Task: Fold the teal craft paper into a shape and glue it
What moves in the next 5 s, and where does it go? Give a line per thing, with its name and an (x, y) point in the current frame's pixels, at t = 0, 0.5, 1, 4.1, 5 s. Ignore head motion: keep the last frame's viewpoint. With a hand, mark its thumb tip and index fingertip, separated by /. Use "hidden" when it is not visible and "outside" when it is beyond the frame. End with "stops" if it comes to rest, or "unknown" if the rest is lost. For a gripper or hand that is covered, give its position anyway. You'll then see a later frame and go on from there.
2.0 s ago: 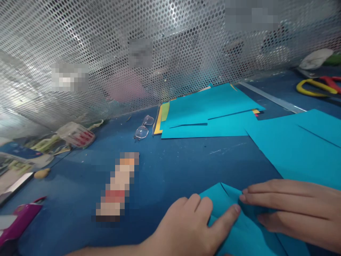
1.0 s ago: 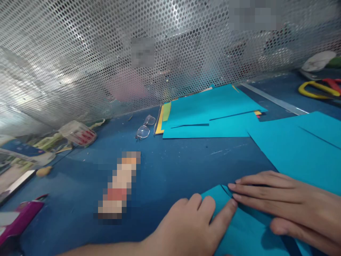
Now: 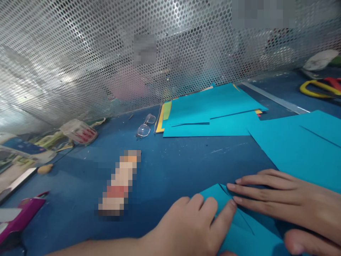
folded teal craft paper: (246, 229) (248, 231) (249, 231) (256, 233) (251, 229)
left hand: outside/(231, 201) outside/(242, 211) outside/(249, 216) outside/(247, 216) outside/(245, 211)
right hand: (278, 249)/(238, 203) (283, 252)/(231, 200) outside/(238, 201) unknown

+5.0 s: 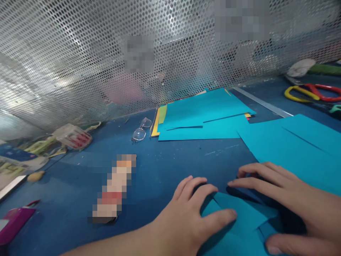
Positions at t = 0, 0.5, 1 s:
folded teal craft paper: (242, 229) (250, 227) (222, 199)
left hand: outside/(236, 212) (204, 226)/(229, 239) (198, 199)/(208, 198)
right hand: (259, 237)/(233, 186) (259, 213)/(242, 171) (268, 194)/(261, 177)

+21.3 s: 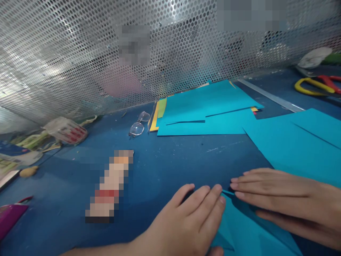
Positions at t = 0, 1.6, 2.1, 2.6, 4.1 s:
left hand: (227, 240)/(224, 200) outside/(231, 195) (240, 253)/(232, 194) outside/(225, 199) outside/(234, 197)

